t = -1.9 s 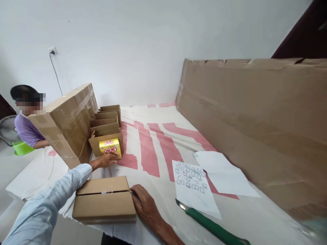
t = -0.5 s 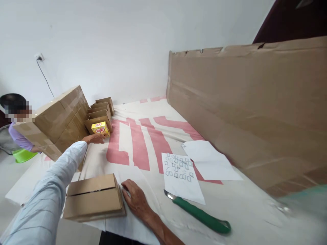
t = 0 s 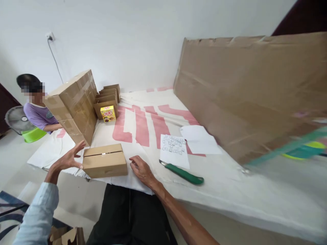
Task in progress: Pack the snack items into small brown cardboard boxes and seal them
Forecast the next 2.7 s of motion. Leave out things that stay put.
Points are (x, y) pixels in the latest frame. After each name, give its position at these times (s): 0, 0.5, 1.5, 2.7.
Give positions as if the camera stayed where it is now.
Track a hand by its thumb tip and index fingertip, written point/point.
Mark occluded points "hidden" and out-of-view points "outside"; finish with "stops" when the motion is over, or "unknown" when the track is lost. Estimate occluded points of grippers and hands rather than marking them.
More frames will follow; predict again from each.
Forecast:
small brown cardboard box: (105, 161) (117, 162) (128, 167) (107, 159)
left hand: (84, 167)/(85, 140) (104, 177)/(96, 149) (111, 186)/(102, 157) (100, 171)/(98, 160)
right hand: (130, 163)/(127, 161) (158, 171)/(155, 164) (155, 167)/(154, 162) (176, 162)/(174, 156)

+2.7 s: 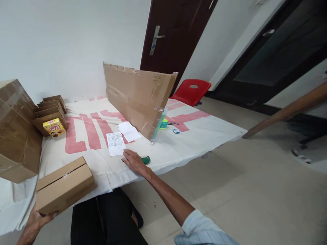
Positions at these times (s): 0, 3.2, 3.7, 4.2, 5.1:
right hand: (124, 158)/(122, 154) (156, 139)/(155, 144) (153, 152)/(154, 152) (164, 146)/(162, 151) (128, 190)/(118, 177)

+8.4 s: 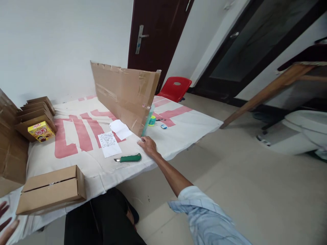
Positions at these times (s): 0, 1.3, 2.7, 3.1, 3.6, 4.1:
small brown cardboard box: (52, 189) (69, 198) (69, 203) (69, 202) (71, 209) (69, 213)
right hand: (139, 142)/(140, 140) (97, 171)/(94, 171) (92, 185)/(88, 185) (91, 182)/(87, 183) (60, 217)/(62, 219) (52, 220)/(54, 227)

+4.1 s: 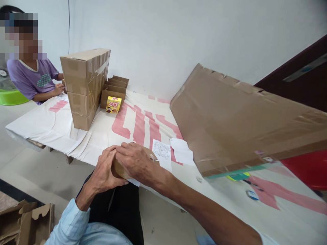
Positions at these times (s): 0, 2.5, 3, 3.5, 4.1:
small brown cardboard box: (133, 165) hidden (109, 153) (112, 153) (118, 154)
green utility knife: (183, 183) (183, 183) (183, 183) (183, 183) (172, 175)
right hand: (118, 159)/(117, 163) (173, 158)/(170, 157) (173, 158)/(170, 158) (173, 157)/(171, 158) (172, 163)/(170, 161)

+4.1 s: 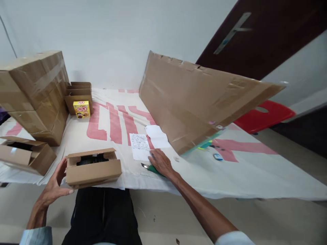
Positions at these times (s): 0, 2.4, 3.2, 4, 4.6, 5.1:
small brown cardboard box: (93, 169) (91, 181) (83, 185) (88, 181) (92, 188) (92, 187)
green lidded canister: (93, 159) (93, 159) (90, 174) (89, 173) (93, 172) (93, 170)
green utility knife: (153, 169) (157, 179) stops
left hand: (73, 188)/(68, 156) (84, 179)/(80, 161) (61, 179)/(64, 161) (84, 196)/(73, 159) stops
right hand: (150, 156)/(149, 154) (96, 219)/(81, 219) (103, 171)/(100, 165) (102, 178)/(92, 166) (102, 175)/(95, 167) (100, 176)/(92, 165)

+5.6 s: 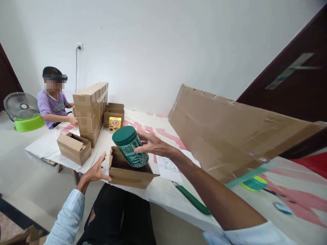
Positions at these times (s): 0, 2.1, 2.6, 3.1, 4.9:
small brown cardboard box: (131, 171) (131, 171) (131, 171) (131, 171) (138, 162)
green lidded canister: (130, 146) (119, 125) (127, 113) (135, 109) (121, 119)
left hand: (112, 179)/(107, 149) (113, 122)/(113, 114) (119, 110)/(117, 97) (138, 123)/(127, 92) (124, 125)/(118, 119)

